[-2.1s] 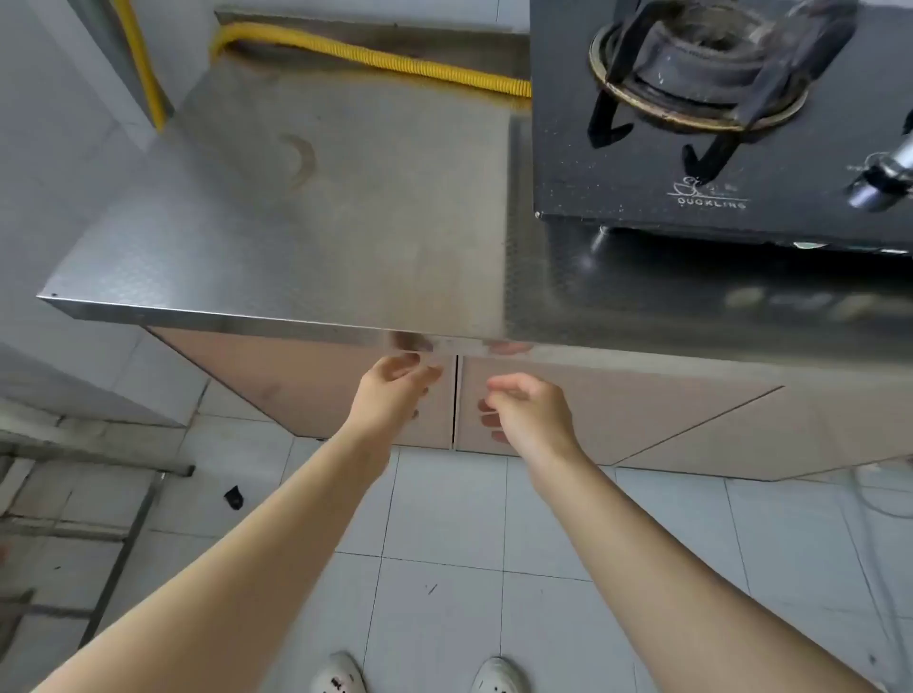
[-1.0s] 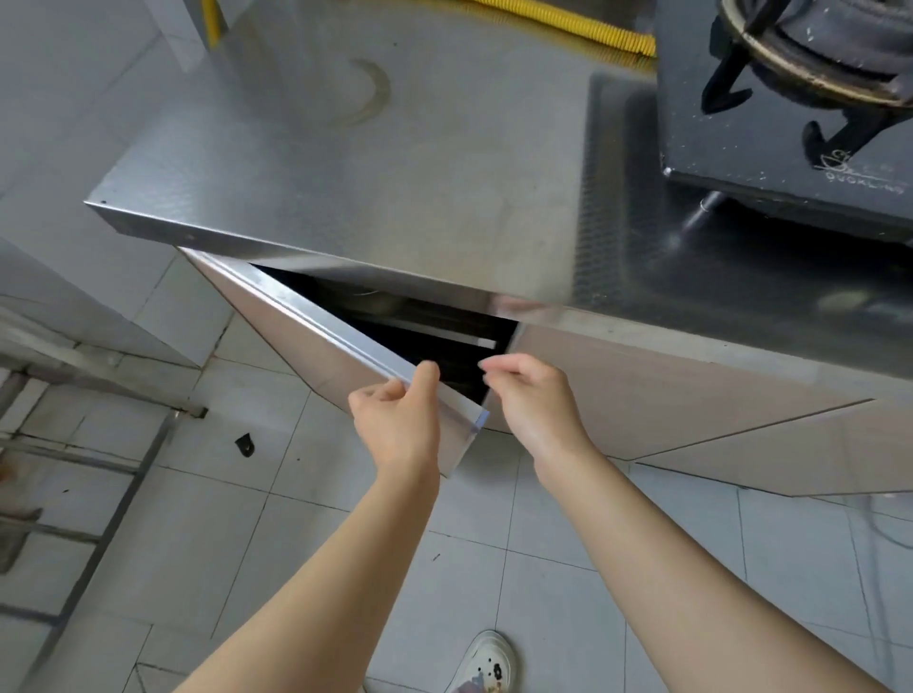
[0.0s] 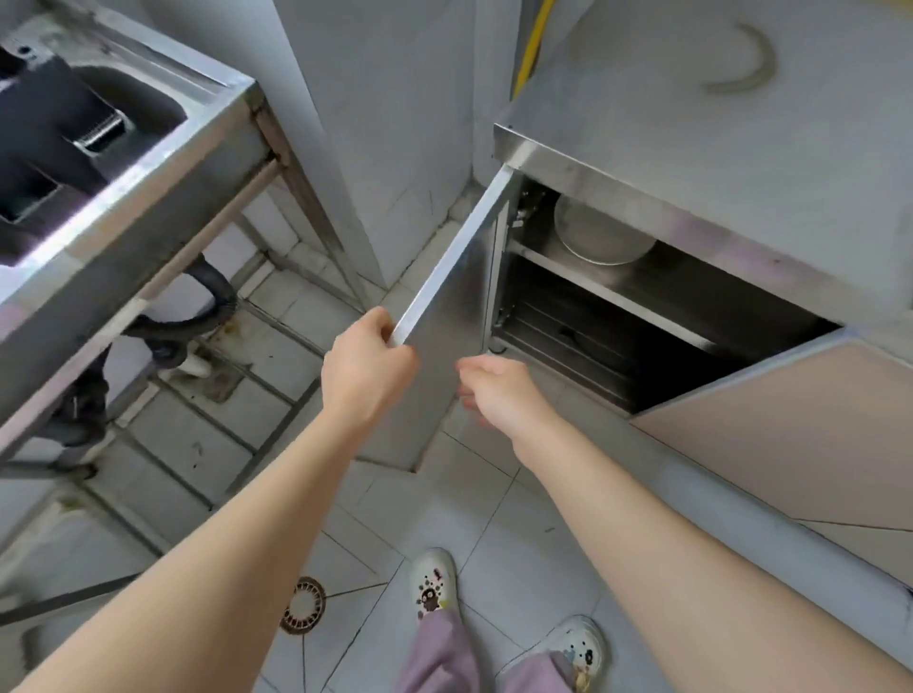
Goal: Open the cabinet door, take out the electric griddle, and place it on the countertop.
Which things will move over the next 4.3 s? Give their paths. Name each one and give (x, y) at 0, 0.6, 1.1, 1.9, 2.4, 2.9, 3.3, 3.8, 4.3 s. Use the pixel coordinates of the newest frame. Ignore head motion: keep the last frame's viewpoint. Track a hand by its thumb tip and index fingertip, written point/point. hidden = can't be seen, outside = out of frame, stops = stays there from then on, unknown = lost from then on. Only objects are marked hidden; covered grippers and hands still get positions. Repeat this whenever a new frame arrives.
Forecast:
pinkish metal cabinet door: (442, 329) (391, 338) stops
pinkish metal cabinet door: (799, 436) (799, 436) (799, 436) (841, 472) (865, 516) (858, 589) outside (877, 664) (877, 664)
left hand: (389, 358)/(387, 347) (575, 331)/(595, 287) (858, 372)/(858, 350) outside/(821, 405) outside/(873, 610) outside outside outside (647, 341)/(642, 319)
right hand: (467, 371)/(458, 382) (643, 360)/(620, 345) outside/(899, 395) outside outside outside outside outside (703, 377)/(680, 356)

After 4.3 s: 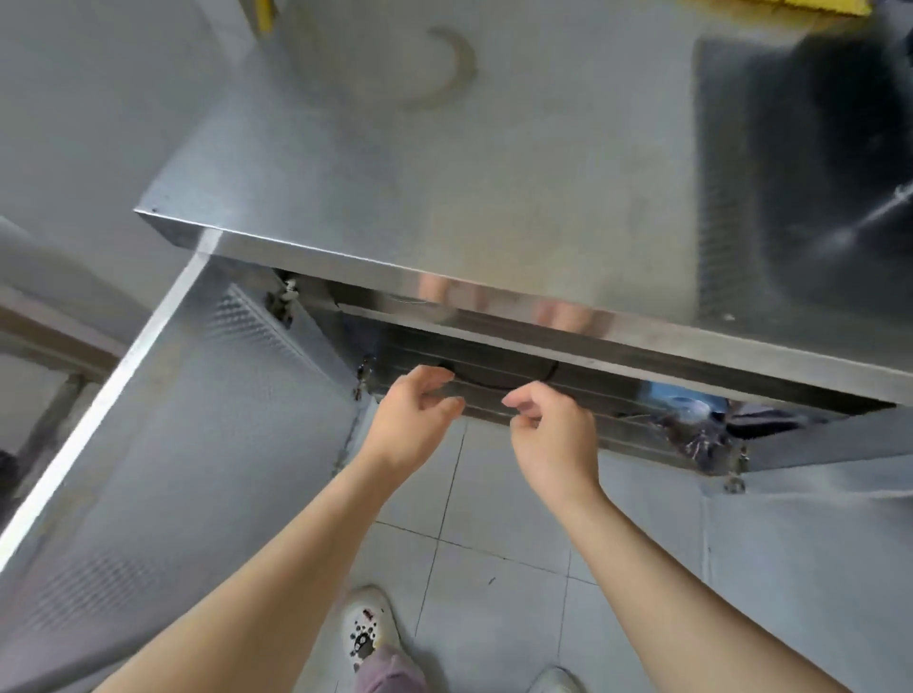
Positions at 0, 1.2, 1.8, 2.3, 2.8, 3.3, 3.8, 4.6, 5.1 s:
black electric griddle: hidden (456, 305) (446, 305) (466, 319) (487, 361) (471, 368) (476, 367) (470, 386) (430, 479)
left hand: (459, 396)/(454, 368) (443, 339)/(421, 317) (429, 333)/(415, 317) (416, 331)/(402, 324) (445, 345)/(448, 338) (439, 368)/(444, 359) (446, 368)/(446, 361) (437, 380)/(443, 376) (373, 486)/(392, 474)
right hand: (531, 418)/(503, 400) (487, 357)/(482, 353) (447, 296)/(449, 308) (487, 318)/(490, 323) (532, 353)/(525, 352) (521, 345)/(517, 355) (530, 351)/(523, 357) (500, 366)/(509, 365) (477, 450)/(496, 445)

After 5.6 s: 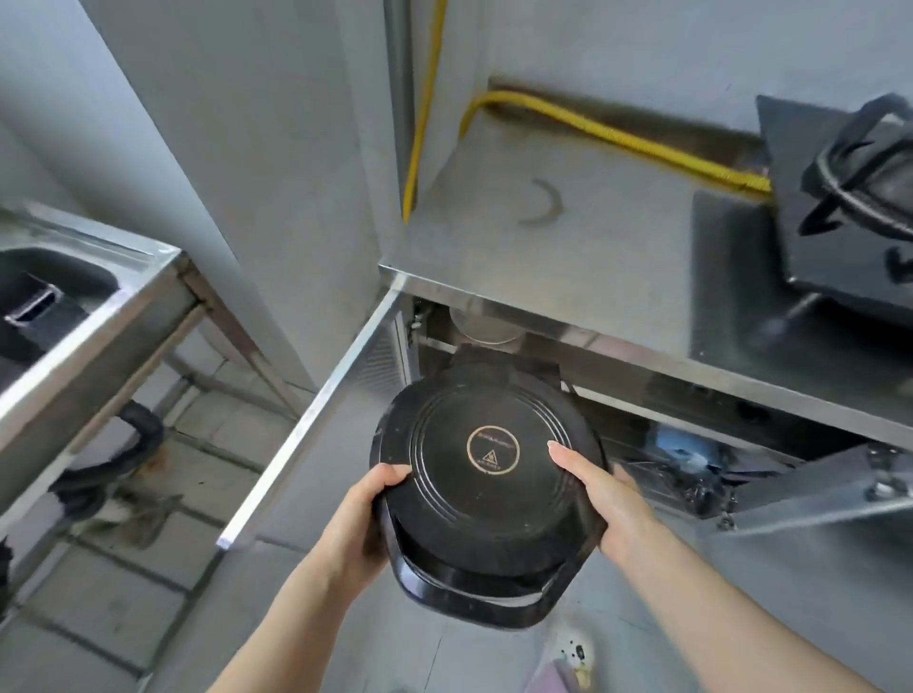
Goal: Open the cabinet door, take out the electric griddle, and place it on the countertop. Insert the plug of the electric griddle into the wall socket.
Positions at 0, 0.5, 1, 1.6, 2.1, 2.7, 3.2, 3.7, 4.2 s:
black electric griddle: (489, 474) (528, 297) (587, 122) (573, 151) (570, 159) (575, 108) (583, 74) (574, 130) (561, 135)
black plug with power cord: hidden hidden hidden hidden hidden hidden (537, 239) (636, 231) (652, 226)
left hand: (419, 478)/(442, 478) (415, 303)/(447, 308) (498, 163)/(519, 174) (505, 174)/(507, 195) (514, 123)/(490, 183) (515, 114)/(513, 164) (519, 100)/(507, 143) (511, 150)/(496, 199) (508, 130)/(482, 179)
right hand: (543, 446)/(570, 448) (600, 274)/(632, 300) (624, 139)/(638, 168) (609, 167)/(624, 197) (636, 175)/(646, 220) (656, 167)/(626, 195) (660, 180)/(640, 190) (701, 118)/(689, 132) (664, 135)/(666, 116)

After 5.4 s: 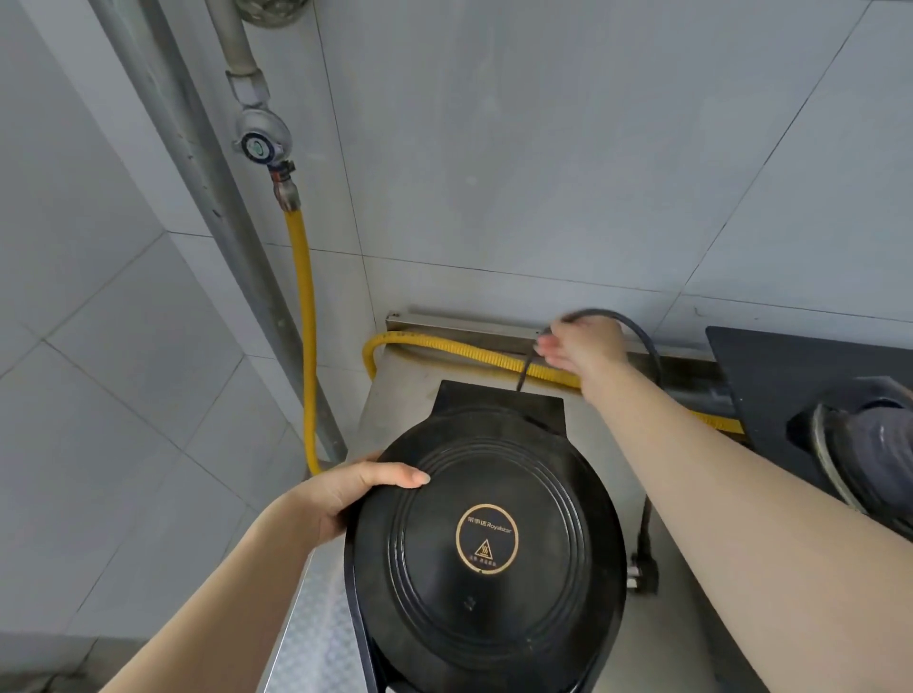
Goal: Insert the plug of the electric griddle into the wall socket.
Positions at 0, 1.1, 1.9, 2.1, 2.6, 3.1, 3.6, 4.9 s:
black electric griddle: (485, 543) outside stops
black plug with power cord: (643, 574) (582, 419) (745, 320) (800, 201) outside outside outside outside
left hand: (429, 488)/(431, 475) (500, 361)/(506, 291) (532, 411)/(538, 366) (616, 384)/(607, 391) (546, 367)/(538, 380) (633, 226)/(645, 167) (701, 211)/(690, 240) outside
right hand: (551, 325)/(548, 330) (573, 294)/(544, 303) (686, 350)/(679, 336) (713, 294)/(703, 263) outside outside (858, 10)/outside outside

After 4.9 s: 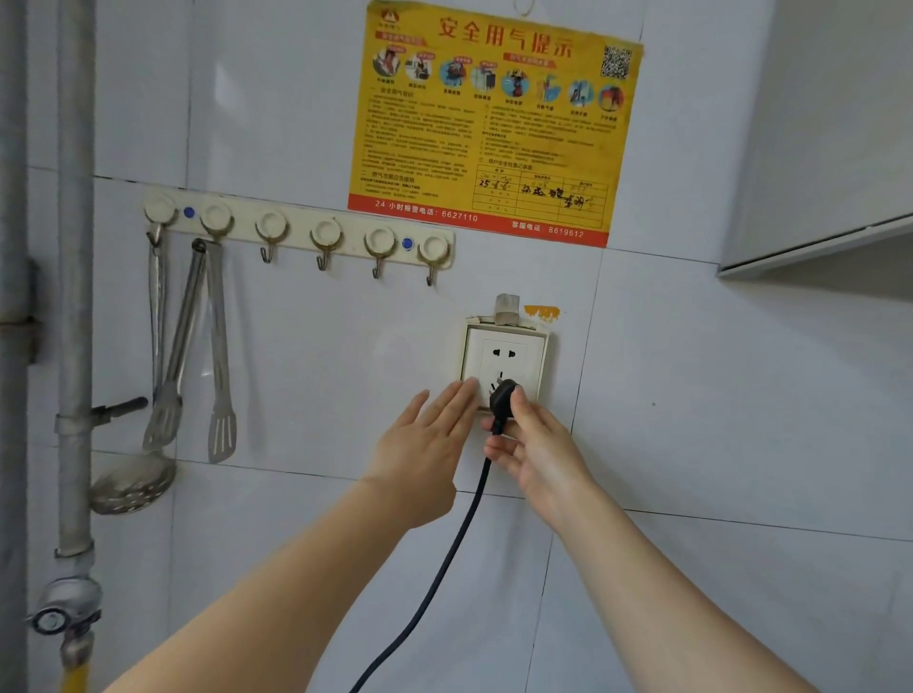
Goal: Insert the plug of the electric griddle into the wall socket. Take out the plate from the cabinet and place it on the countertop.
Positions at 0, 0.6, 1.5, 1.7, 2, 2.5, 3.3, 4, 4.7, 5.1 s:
left hand: (449, 457)/(474, 383) (448, 468)/(471, 385) (453, 471)/(472, 383) (451, 466)/(473, 383) (453, 459)/(475, 384) (452, 460)/(473, 386) outside/(356, 618) outside outside outside
right hand: (513, 387)/(494, 398) (508, 373)/(505, 396) (490, 377)/(513, 405) (496, 373)/(517, 416) (495, 370)/(523, 420) (494, 372)/(506, 424) (393, 633)/outside outside outside outside

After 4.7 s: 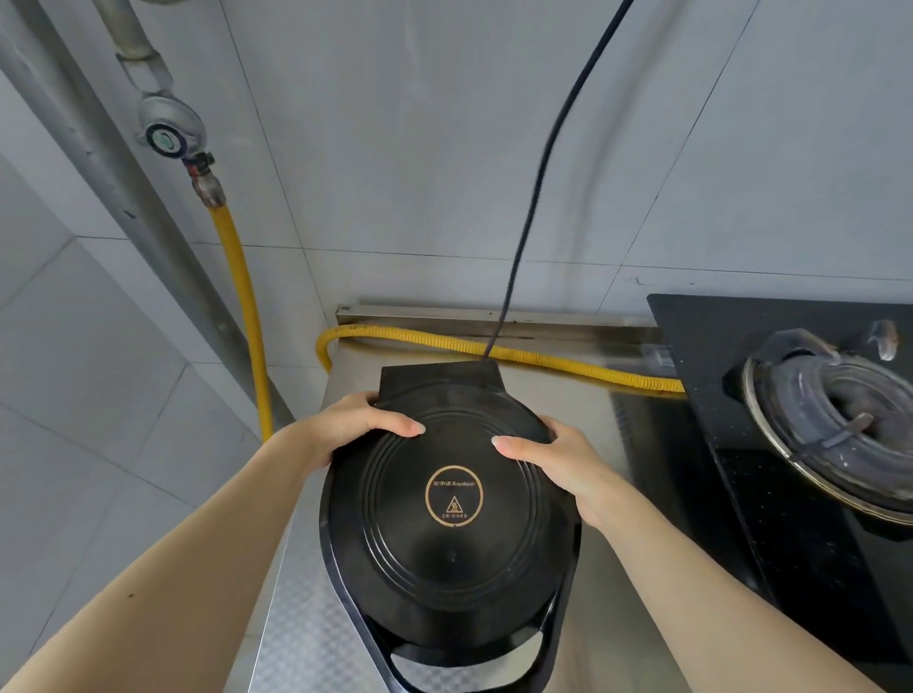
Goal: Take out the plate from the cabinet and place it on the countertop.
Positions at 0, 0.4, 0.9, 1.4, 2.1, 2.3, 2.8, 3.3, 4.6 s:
black electric griddle: (452, 514) (447, 489) (441, 492) (421, 521) (414, 522) (412, 519) (412, 519) (412, 519) hidden
left hand: (423, 433)/(407, 415) (423, 401)/(403, 398) (403, 409)/(387, 408) (379, 437)/(359, 433) (385, 428)/(353, 380) (450, 476)/(442, 421) outside/(641, 673) outside (403, 611)/(410, 616)
right hand: (490, 438)/(512, 421) (483, 420)/(502, 413) (491, 418)/(511, 418) (471, 438)/(492, 436) (496, 452)/(525, 434) (549, 477)/(562, 454) (732, 688)/(719, 687) outside (481, 634)/(476, 618)

